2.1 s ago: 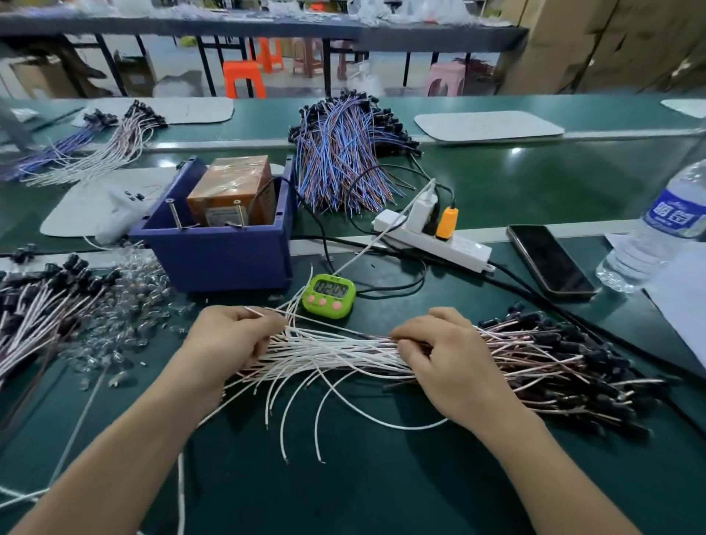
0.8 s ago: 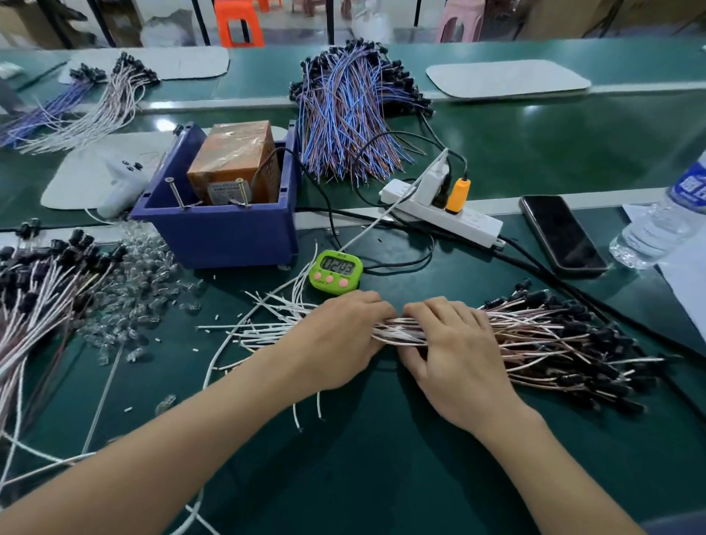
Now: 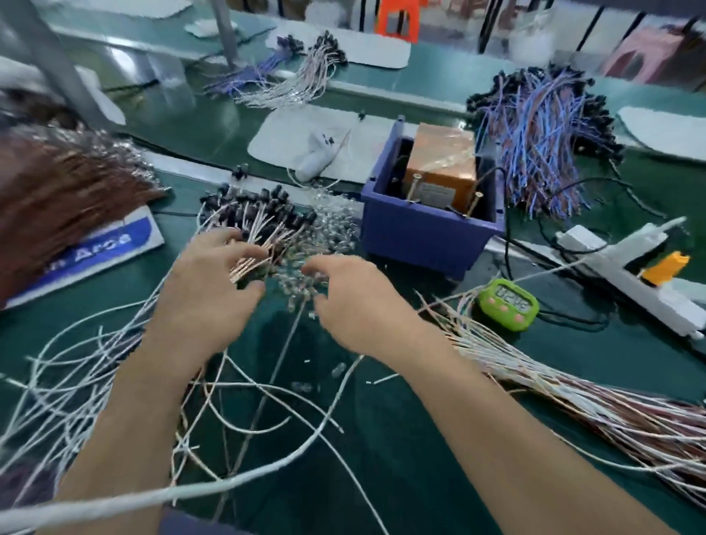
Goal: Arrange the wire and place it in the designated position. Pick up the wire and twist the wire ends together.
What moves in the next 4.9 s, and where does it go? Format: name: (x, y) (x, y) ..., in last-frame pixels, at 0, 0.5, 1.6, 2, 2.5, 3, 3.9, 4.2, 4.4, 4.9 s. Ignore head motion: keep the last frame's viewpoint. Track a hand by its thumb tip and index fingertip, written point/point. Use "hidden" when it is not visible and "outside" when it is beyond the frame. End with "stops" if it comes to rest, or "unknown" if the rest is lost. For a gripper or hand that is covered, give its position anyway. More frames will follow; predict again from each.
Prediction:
white and brown wire with black connector: hidden hidden (281, 253) (294, 261) (330, 251) (408, 300) (433, 264) (431, 278) (431, 289) (463, 292)
left hand: (261, 280)/(269, 255) (247, 277)/(247, 268) (242, 260)/(240, 249) (234, 259)/(240, 256) (321, 263)/(333, 264) (374, 319)/(394, 321) (414, 271)/(417, 267) (410, 280)/(417, 270) (421, 292)/(425, 291) (372, 288)/(375, 278)
right hand: (323, 294)/(300, 265) (303, 264)/(272, 250) (287, 251)/(281, 253) (294, 260)/(278, 259) (335, 254)/(321, 245) (455, 302)/(452, 293) (433, 277)/(425, 244) (438, 275)/(439, 283) (428, 283)/(426, 294) (493, 281)/(482, 301)

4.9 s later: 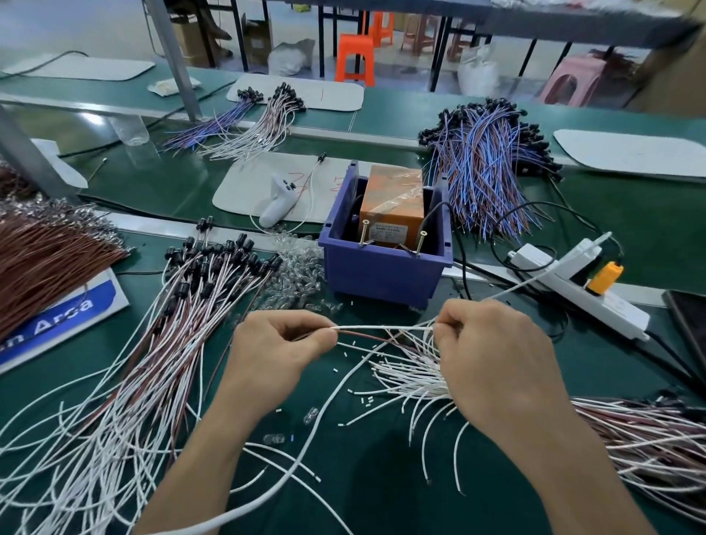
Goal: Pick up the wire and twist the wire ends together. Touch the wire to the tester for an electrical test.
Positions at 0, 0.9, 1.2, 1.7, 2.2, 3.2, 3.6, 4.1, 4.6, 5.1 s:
white and brown wire with black connector: (419, 329) (370, 319) (366, 319) (379, 304) (382, 302) (393, 298) (391, 330) (387, 329) (388, 317) (384, 317)
left hand: (335, 332)/(337, 323) (330, 332)/(331, 324) (338, 317)/(337, 309) (347, 305)/(342, 297) (333, 304)/(340, 300) (373, 290)/(381, 288) (342, 258)/(354, 265) (354, 255)/(358, 263) (354, 246)/(358, 251) (349, 243)/(350, 252)
right hand: (445, 316)/(437, 336) (373, 313)/(364, 322) (365, 321)/(356, 324) (374, 305)/(373, 319) (377, 302)/(375, 318) (388, 292)/(378, 301) (433, 275)/(427, 277) (428, 278)/(428, 281) (420, 278)/(423, 283) (418, 278)/(421, 285)

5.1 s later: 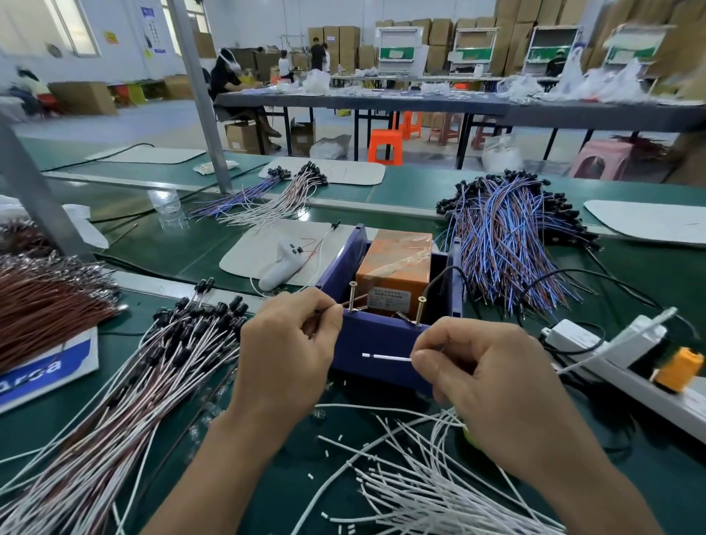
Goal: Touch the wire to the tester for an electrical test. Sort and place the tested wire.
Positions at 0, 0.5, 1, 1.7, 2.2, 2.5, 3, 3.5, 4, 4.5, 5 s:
white and brown wire with black connector: (370, 407) (369, 406) (381, 405) (379, 406) (369, 446) (402, 476) (635, 516) outside (657, 469) (559, 473) (559, 508)
left hand: (335, 309)/(335, 320) (334, 304)/(335, 316) (337, 304)/(339, 317) (339, 302)/(340, 315) (336, 311)/(333, 330) (343, 326)/(344, 334) (557, 352)/(568, 387) (651, 365)/(685, 389) (536, 354)/(568, 367) (376, 383)/(385, 387) (385, 419)/(381, 434)
right hand: (414, 357)/(415, 366) (448, 332)/(451, 345) (456, 325)/(459, 335) (460, 318)/(457, 330) (454, 332)/(458, 351) (483, 357)/(498, 389) (673, 352)/(683, 398) (694, 367)/outside (628, 531)/outside outside outside/(619, 513)

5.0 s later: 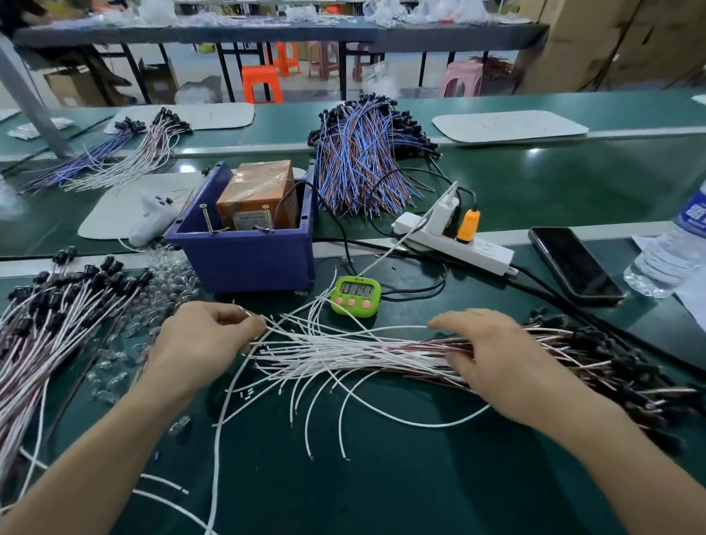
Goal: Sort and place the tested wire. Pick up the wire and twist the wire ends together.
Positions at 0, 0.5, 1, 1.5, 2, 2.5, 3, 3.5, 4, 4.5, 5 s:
white and brown wire with black connector: hidden hidden hidden hidden hidden (14, 319) (104, 254) (285, 256) (283, 258) (274, 268) (321, 279)
left hand: (264, 310)/(263, 322) (378, 402)/(397, 324) (354, 355)/(356, 319) (81, 337)/(73, 307) (55, 355)/(24, 339) (13, 348)/(7, 322) (16, 295)/(29, 285) (283, 265)/(294, 269) (109, 366)/(118, 364) (222, 240)/(246, 224) (315, 277)/(317, 277)
right hand: (447, 346)/(424, 318) (417, 391)/(399, 326) (411, 371)/(396, 334) (137, 327)/(107, 340) (43, 322)/(30, 323) (29, 286)/(31, 309) (192, 218)/(189, 234) (300, 253)/(288, 251) (316, 246)/(313, 256) (293, 265)/(284, 274) (323, 278)/(328, 293)

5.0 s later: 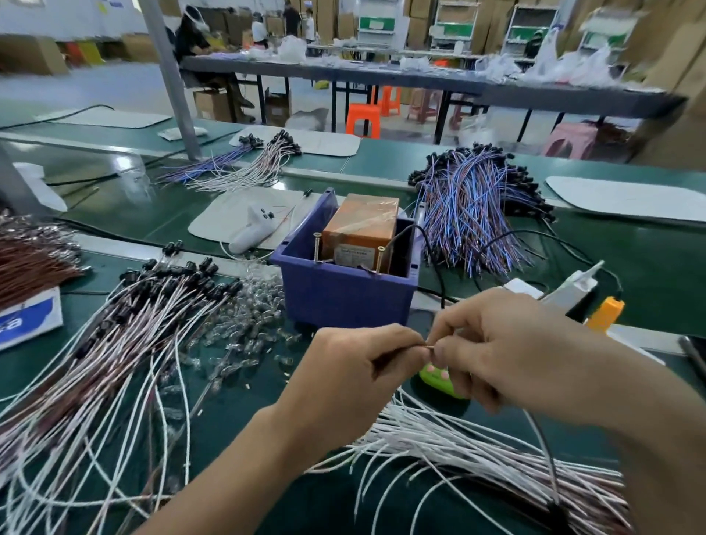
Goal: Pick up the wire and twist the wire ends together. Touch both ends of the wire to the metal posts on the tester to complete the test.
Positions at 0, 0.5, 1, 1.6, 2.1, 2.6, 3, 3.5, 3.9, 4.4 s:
white and brown wire with black connector: (430, 349) (435, 346) (431, 345) (425, 345) (422, 317) (473, 321) (446, 335) (443, 430) (470, 414) (487, 361)
left hand: (424, 346)/(424, 344) (401, 351)/(408, 346) (408, 359)/(415, 353) (404, 349)/(406, 347) (406, 348)/(407, 344) (409, 400)/(420, 386) (402, 379)/(411, 377) (407, 371)/(402, 381) (429, 352)/(409, 353) (385, 332)/(386, 322)
right hand: (432, 347)/(437, 369) (451, 336)/(452, 350) (430, 328)/(437, 341) (411, 338)/(426, 355) (415, 294)/(428, 307) (471, 294)/(487, 313) (448, 322)/(462, 337) (387, 367)/(394, 374) (403, 340)/(412, 355) (434, 297)/(442, 315)

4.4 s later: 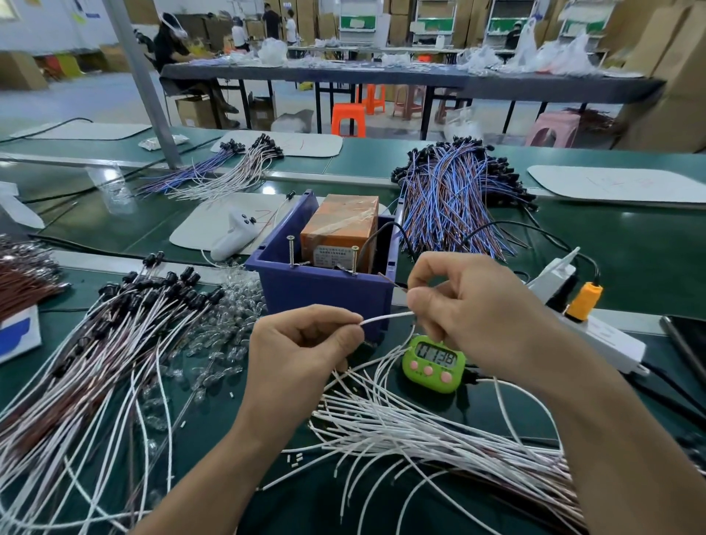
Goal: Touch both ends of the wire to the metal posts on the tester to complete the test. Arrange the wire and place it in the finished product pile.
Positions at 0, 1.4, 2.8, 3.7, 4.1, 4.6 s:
white and brown wire with black connector: (463, 353) (449, 337) (349, 330) (352, 306) stops
left hand: (363, 331)/(362, 321) (299, 296)/(306, 324) (276, 282)/(293, 290) (263, 275)/(274, 300) stops
right hand: (409, 293)/(417, 310) (393, 276)/(399, 288) (361, 308)/(350, 317) (373, 272)/(379, 281) (379, 268)/(381, 275) (374, 268)/(377, 273)

